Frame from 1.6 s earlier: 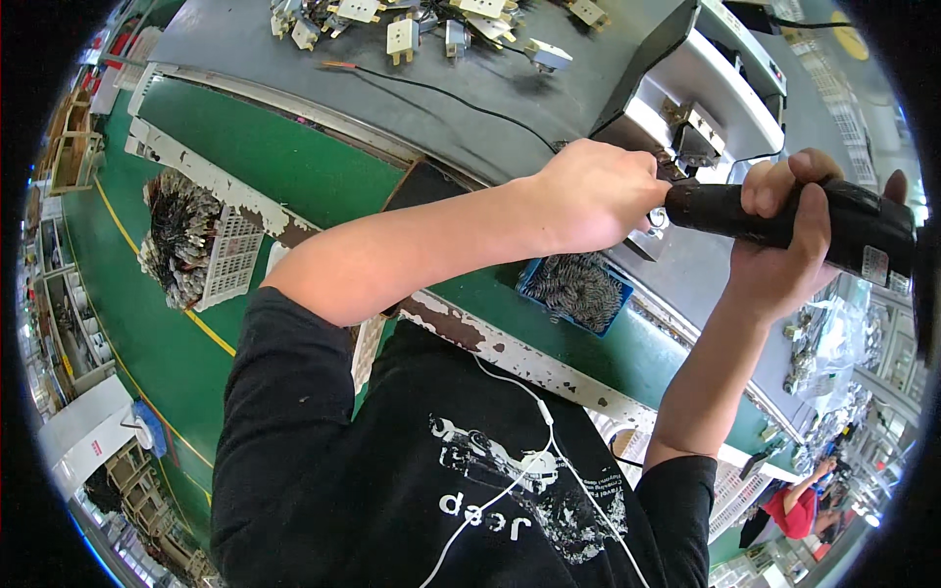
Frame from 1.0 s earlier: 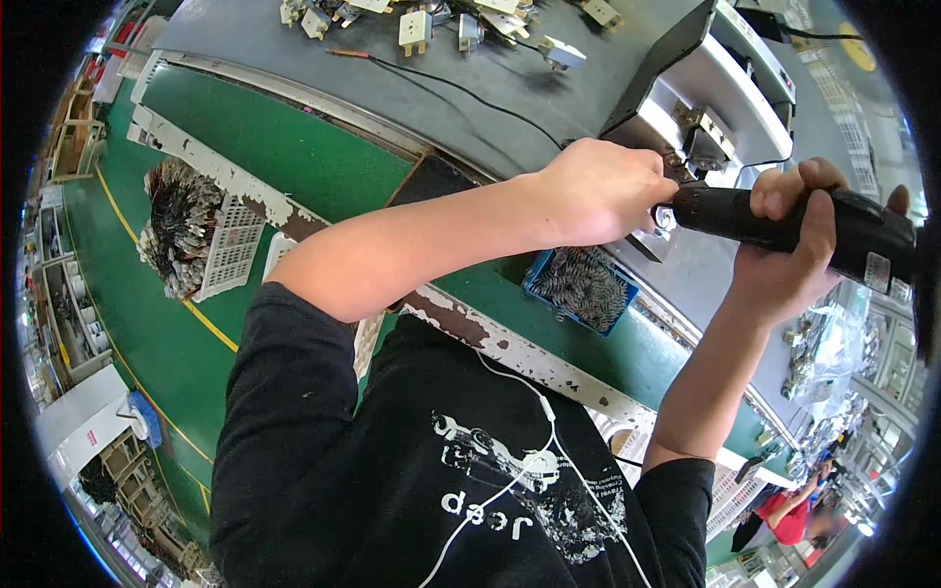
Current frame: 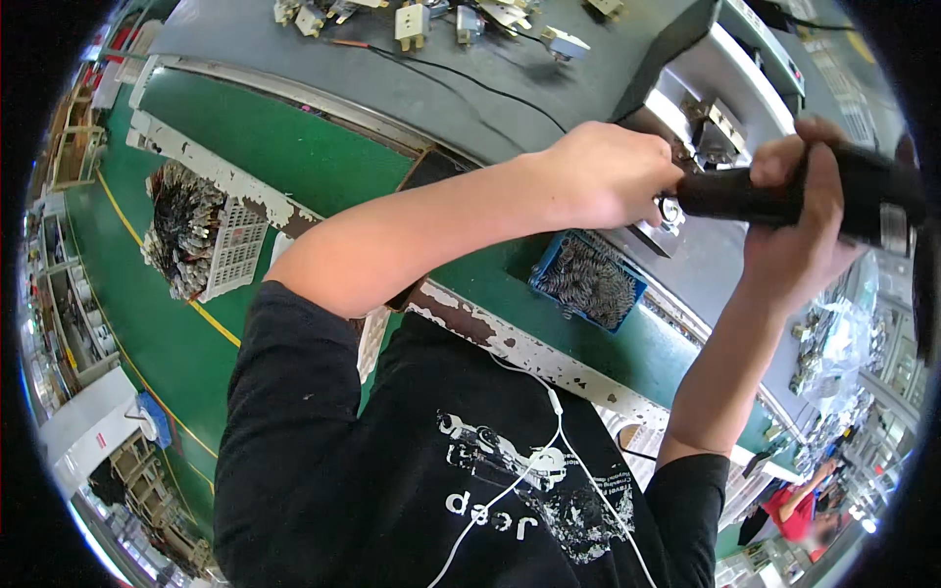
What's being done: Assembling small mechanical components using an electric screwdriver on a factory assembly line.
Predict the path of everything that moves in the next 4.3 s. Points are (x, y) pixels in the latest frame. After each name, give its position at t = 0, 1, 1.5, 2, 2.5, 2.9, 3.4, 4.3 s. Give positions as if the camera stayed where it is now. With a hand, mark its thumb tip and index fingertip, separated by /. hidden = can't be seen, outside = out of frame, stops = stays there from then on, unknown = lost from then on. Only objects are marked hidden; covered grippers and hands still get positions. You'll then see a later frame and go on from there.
black electric screwdriver: (801, 194) (811, 192) (846, 228) (858, 196) (851, 177) (844, 175) (835, 202) (825, 232)
right hand: (812, 146)/(803, 120) (782, 141)/(872, 124) unknown

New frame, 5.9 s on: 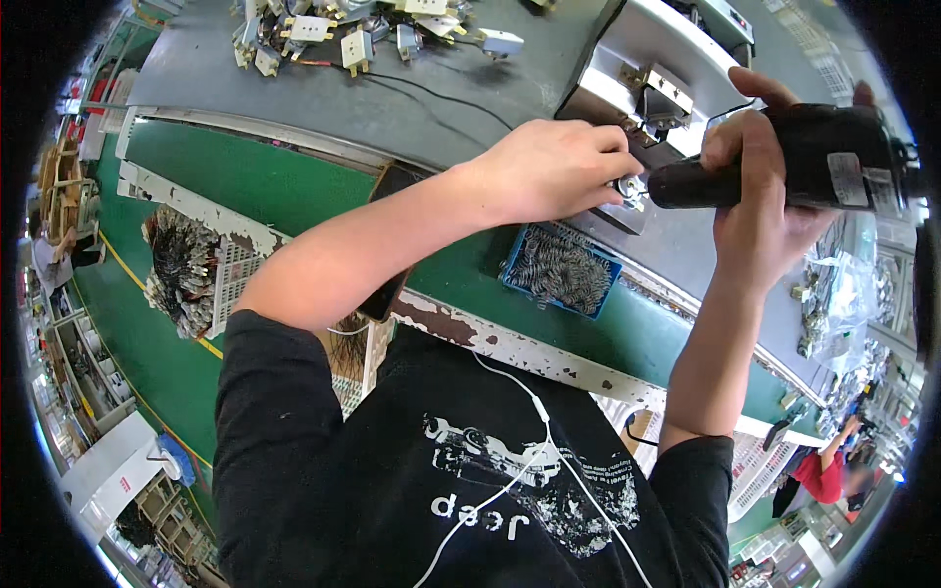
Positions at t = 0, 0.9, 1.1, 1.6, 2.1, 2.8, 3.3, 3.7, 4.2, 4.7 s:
black electric screwdriver: (779, 166) (780, 186) (790, 181) (813, 169) (813, 116) stops
metal valve component with black wire: (500, 43) (500, 43) (500, 43) (500, 43) (491, 89) (802, 308) (685, 218) (675, 208) (612, 178) (628, 191)
left hand: (612, 197)/(631, 174) (244, 134)/(248, 108) (207, 276)/(199, 264) (242, 122)/(217, 103) (465, 111)/(497, 66) (598, 223)/(649, 209) (466, 143)/(460, 132) (483, 148)/(489, 121) (547, 166)/(546, 156) (599, 199)/(623, 178)
right hand: (755, 123)/(839, 86) (845, 141)/(848, 118) unknown

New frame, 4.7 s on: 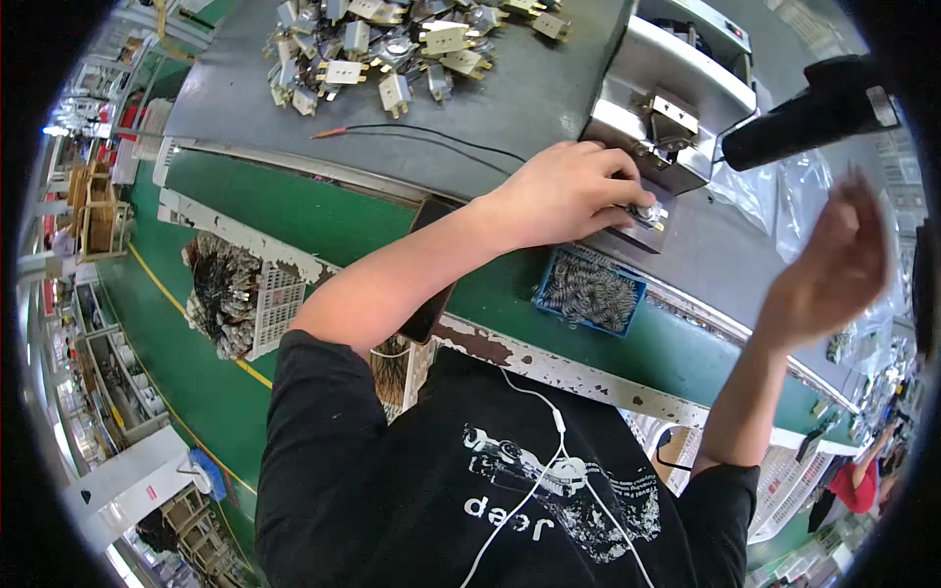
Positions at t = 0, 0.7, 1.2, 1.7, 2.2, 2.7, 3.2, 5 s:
black electric screwdriver: (809, 118) (815, 199) (794, 196) (785, 181) (780, 213) (776, 186) (785, 190) (760, 132)
right hand: (796, 188)/(842, 175) (914, 237)/(832, 96) (775, 144)/(818, 103) (756, 151)/(820, 84) (748, 166)/(764, 143) (752, 178)/(787, 88) (749, 158)/(831, 86) (690, 117)/(762, 13)

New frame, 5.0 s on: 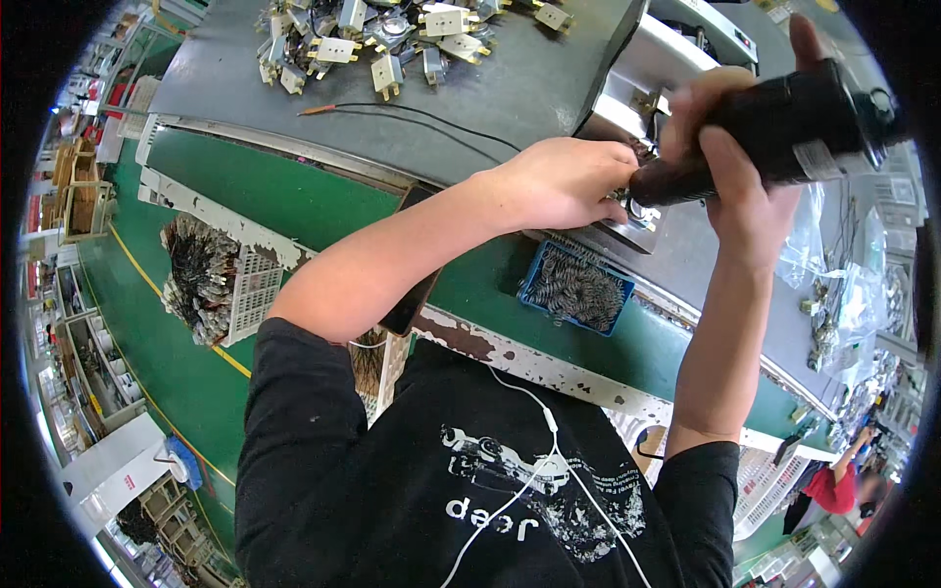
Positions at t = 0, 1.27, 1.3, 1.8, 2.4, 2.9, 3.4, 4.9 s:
black electric screwdriver: (765, 140) (760, 102) stops
metal valve component with black wire: (635, 209) (611, 193) (608, 192) (610, 197) (609, 194) (609, 198) (616, 201) (607, 196)
left hand: (620, 219)/(621, 185) (584, 200)/(607, 173) (583, 201)/(606, 174) (580, 207)/(603, 179) (583, 206)/(609, 176) (575, 209)/(601, 180) (586, 211)/(613, 184) (582, 206)/(605, 179)
right hand: (700, 117)/(780, 25) (690, 221)/(690, 192) (664, 221)/(663, 187) (661, 228)/(664, 208) (630, 291)/(636, 276) (741, 275)/(733, 254) (781, 251)/(791, 256) (646, 214)/(649, 197)

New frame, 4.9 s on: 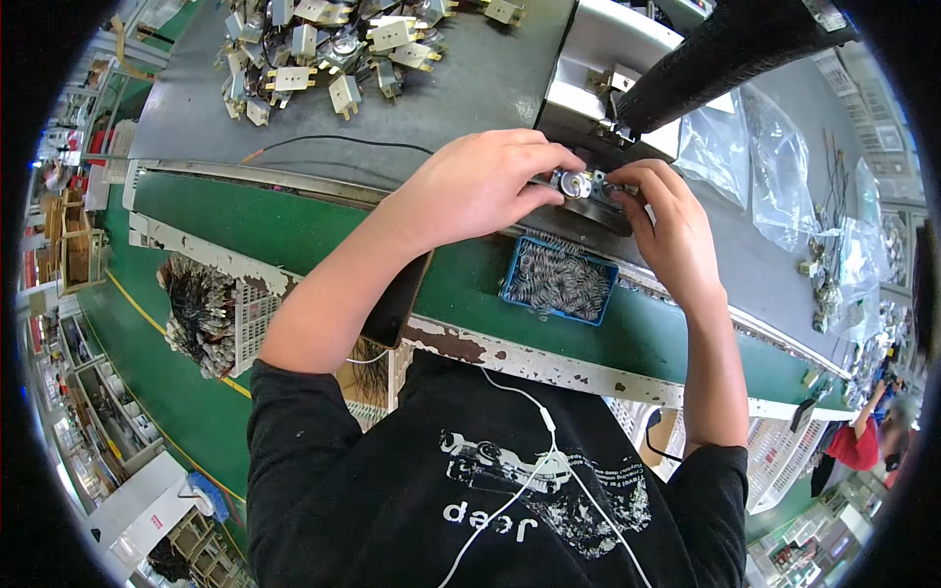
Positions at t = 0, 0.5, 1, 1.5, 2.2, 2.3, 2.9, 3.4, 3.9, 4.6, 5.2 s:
black electric screwdriver: (720, 59) (720, 59) (720, 59) (720, 59) (720, 59) (720, 59) (793, 121) (767, 161) (752, 134) (750, 130) (743, 120)
metal valve component with black wire: (579, 184) (575, 168) (574, 175) (601, 193) (595, 170) (606, 181) (614, 192) stops
left hand: (555, 197)/(575, 167) (557, 182)/(573, 150) (556, 188)/(573, 158) (576, 209)/(598, 170) (576, 186)/(592, 156) (585, 189)/(602, 162) (596, 200)/(608, 176) (595, 201)/(605, 179) (596, 202)/(598, 177) (598, 203)/(592, 178) (602, 200)/(604, 176)
right hand: (623, 197)/(623, 180) (621, 197)/(620, 180) (628, 199)/(624, 182) (609, 217)/(617, 161) (742, 149)/(791, 103) (774, 86)/(821, 49) (823, 123)/(807, 28) (793, 165)/(794, 51) (732, 75)/(753, 54) (699, 80)/(784, 29) (704, 90)/(726, 45)

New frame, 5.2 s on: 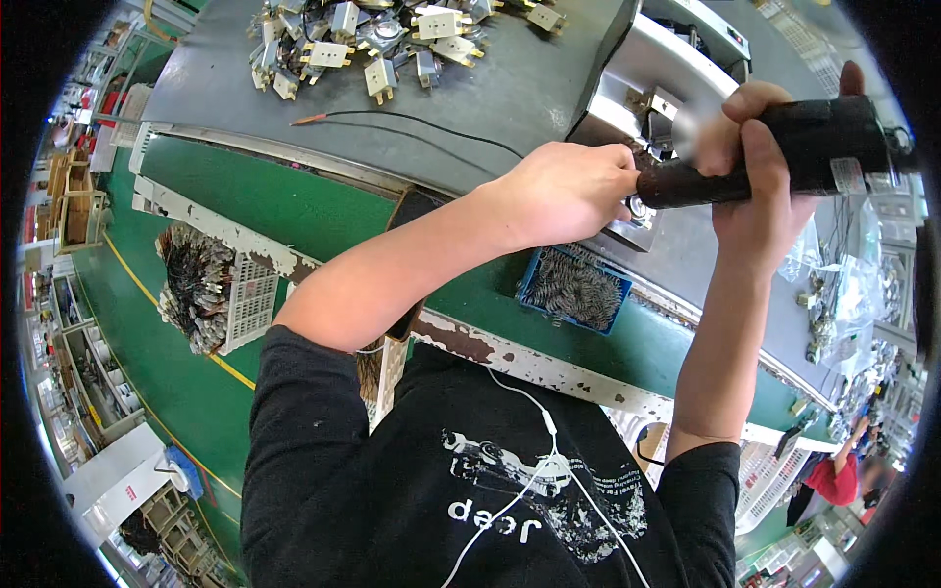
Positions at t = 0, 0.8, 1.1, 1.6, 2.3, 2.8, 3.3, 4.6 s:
black electric screwdriver: (772, 156) (761, 155) (762, 155) (756, 149) (807, 188) (813, 203) (817, 240) (813, 261)
small metal clip: hidden hidden hidden hidden (543, 154) (581, 167) (621, 184) (636, 204)
left hand: (623, 214)/(626, 191) (618, 217)/(620, 187) (617, 216)/(616, 187) (615, 216)/(620, 190) (540, 166)/(547, 151) (567, 173)/(568, 168) (613, 200)/(620, 175) (629, 214)/(658, 186)
right hand: (742, 124)/(765, 85) (718, 107)/(821, 69) (714, 112)/(791, 68) (722, 114)/(773, 69) (828, 134)/(819, 102) (841, 157)/(826, 120) (907, 250)/(881, 173) (908, 288)/(888, 209)

